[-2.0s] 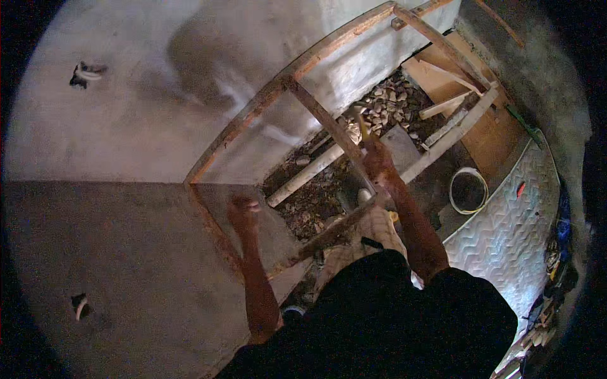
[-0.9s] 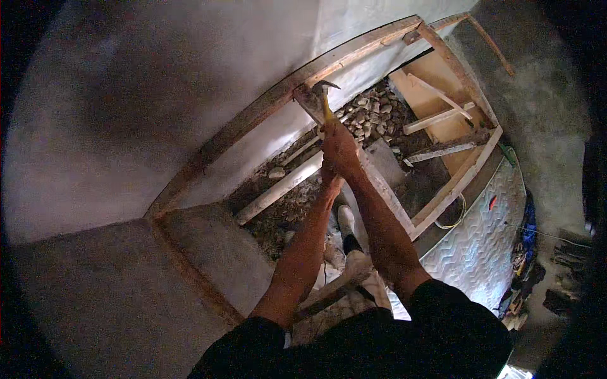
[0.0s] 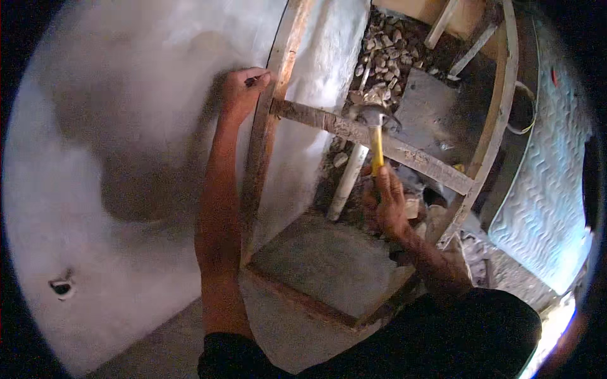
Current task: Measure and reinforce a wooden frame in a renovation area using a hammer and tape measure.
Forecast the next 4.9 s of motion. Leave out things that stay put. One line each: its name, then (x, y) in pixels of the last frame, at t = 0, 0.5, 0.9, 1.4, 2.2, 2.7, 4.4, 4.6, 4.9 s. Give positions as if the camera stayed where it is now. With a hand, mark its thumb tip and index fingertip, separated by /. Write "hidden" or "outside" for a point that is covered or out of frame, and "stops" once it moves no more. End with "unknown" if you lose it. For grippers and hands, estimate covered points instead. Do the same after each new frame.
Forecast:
claw hammer with yellow handle: (377, 144) (357, 122) (340, 89) (318, 101) (322, 98) (332, 99) (520, 105) (527, 70) (527, 48)
thin metal nail: (253, 81) (288, 83) (285, 89) (282, 91) (280, 91) (284, 93) hidden hidden hidden
left hand: (269, 73)/(272, 75) (296, 87)/(289, 88) (293, 96)/(287, 94) (290, 96)/(283, 92) (290, 97)/(280, 93) (293, 96)/(281, 95) (388, 212)/(370, 208) (384, 217)/(361, 215) (392, 210)/(359, 209)
right hand: (386, 169)/(369, 174) (361, 145)/(345, 156) (334, 116)/(324, 119) (314, 125)/(312, 130) (307, 125)/(309, 127) (318, 123)/(320, 128) (505, 134)/(498, 134) (519, 91)/(512, 102) (526, 71)/(516, 80)

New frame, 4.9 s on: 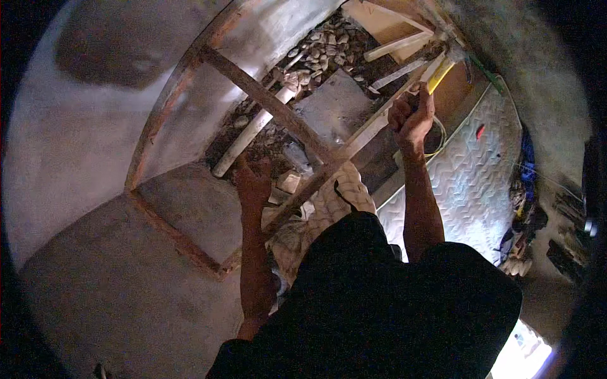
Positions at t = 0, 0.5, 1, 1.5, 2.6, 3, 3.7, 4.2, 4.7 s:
claw hammer with yellow handle: (439, 75) (435, 89) (476, 111) (442, 123) (282, 40) (310, 55) (253, 68) (248, 66) (259, 64)
left hand: (270, 161)/(242, 156) (274, 189)/(254, 182) (284, 239)/(263, 236) (277, 198)/(258, 196) (290, 114)/(245, 136) (271, 149)/(255, 151) (187, 91)/(201, 99) (206, 58)/(221, 62) (211, 52)/(220, 53)
right hand: (428, 89)/(415, 93) (421, 100)/(408, 105) (450, 137)/(443, 142) (444, 150)/(440, 151) (289, 50)/(283, 60) (297, 64)/(289, 71) (251, 73)/(240, 79) (238, 75)/(225, 81) (243, 76)/(231, 82)

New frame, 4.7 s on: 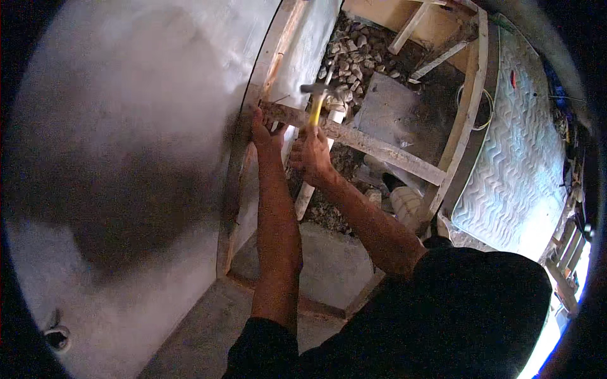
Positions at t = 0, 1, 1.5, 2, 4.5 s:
claw hammer with yellow handle: (316, 109) (332, 103) (323, 101) (334, 95) (414, 81)
right hand: (306, 128)/(294, 138) (319, 138)/(311, 140) (312, 123)/(306, 131) (328, 108)/(316, 117) (374, 79)/(359, 87)

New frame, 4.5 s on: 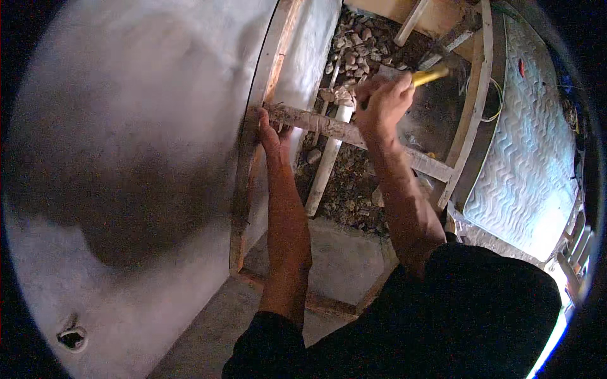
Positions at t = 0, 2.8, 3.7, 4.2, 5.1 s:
claw hammer with yellow handle: (429, 76) (424, 48) (373, 38) (391, 36) (374, 59)
left hand: (260, 111)/(270, 107) (262, 112)/(272, 108) (256, 112)/(270, 107) (253, 113)/(267, 113) (273, 103)/(289, 101)
right hand: (389, 74)/(374, 82) (391, 53)/(375, 60) (332, 54)/(326, 57) (360, 49)/(351, 60) (338, 72)/(339, 83)

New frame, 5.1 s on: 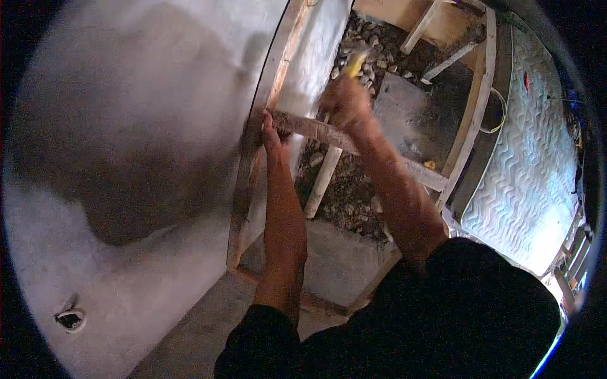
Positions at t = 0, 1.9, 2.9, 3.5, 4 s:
claw hammer with yellow handle: (355, 66) (516, 183) (507, 78) (491, 47) (488, 21)
left hand: (258, 111)/(275, 108) (355, 121)/(341, 133) (360, 143)/(351, 139) (392, 151)/(368, 174) (400, 155)/(375, 174)
right hand: (318, 81)/(320, 92) (503, 189)/(504, 194) (509, 101)/(504, 102) (491, 72)/(489, 71) (489, 37)/(486, 41)

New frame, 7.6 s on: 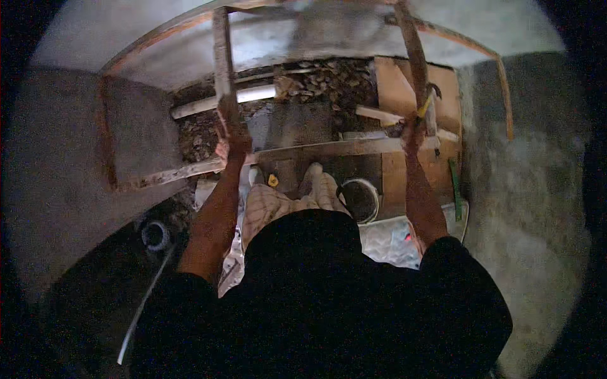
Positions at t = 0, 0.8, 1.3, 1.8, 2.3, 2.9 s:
claw hammer with yellow handle: (425, 107) (413, 100) (380, 229) (328, 249) (375, 243) (425, 233)
left hand: (245, 135)/(219, 117) (220, 110)/(211, 94) (219, 105)/(218, 92) (346, 114)/(341, 91) (397, 138)/(401, 125) (371, 125)/(366, 112)
right hand: (405, 122)/(411, 117) (400, 111)/(396, 112) (370, 227)/(369, 224) (325, 249)/(319, 249) (333, 240)/(332, 241) (423, 234)/(418, 235)

